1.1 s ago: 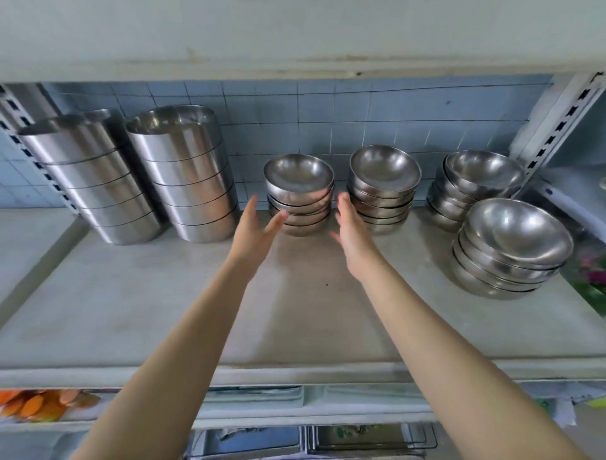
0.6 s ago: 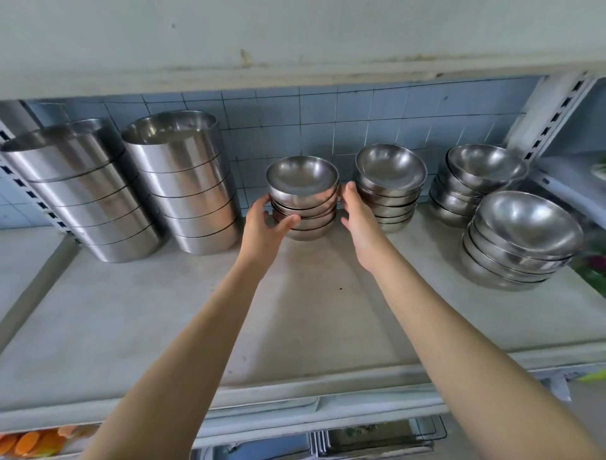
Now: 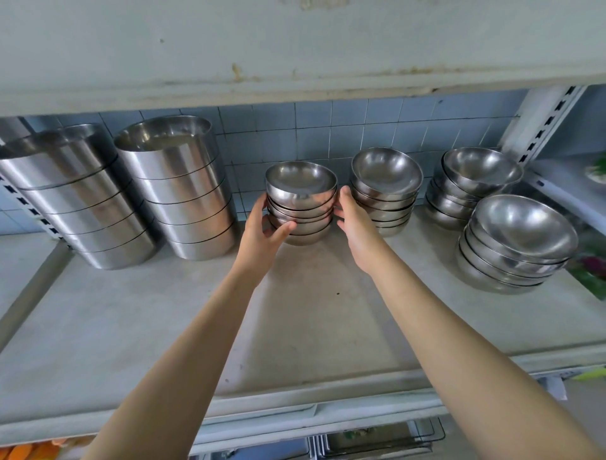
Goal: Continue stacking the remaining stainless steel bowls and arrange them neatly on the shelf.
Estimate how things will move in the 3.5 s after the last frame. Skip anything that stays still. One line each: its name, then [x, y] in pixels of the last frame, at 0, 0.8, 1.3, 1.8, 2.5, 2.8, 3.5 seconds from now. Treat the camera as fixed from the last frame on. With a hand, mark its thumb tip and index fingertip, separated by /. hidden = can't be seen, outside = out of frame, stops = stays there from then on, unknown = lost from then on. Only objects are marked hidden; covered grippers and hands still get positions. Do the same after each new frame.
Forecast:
left hand: [293, 226]/[275, 198] [290, 224]/[270, 201] [292, 219]/[261, 196] [284, 201]/[275, 181] [283, 205]/[273, 176] [288, 227]/[257, 210] [489, 246]/[457, 227]
right hand: [341, 189]/[327, 193] [343, 187]/[328, 207] [332, 188]/[319, 206] [335, 192]/[333, 180] [331, 197]/[325, 181] [341, 205]/[343, 200] [599, 261]/[576, 255]

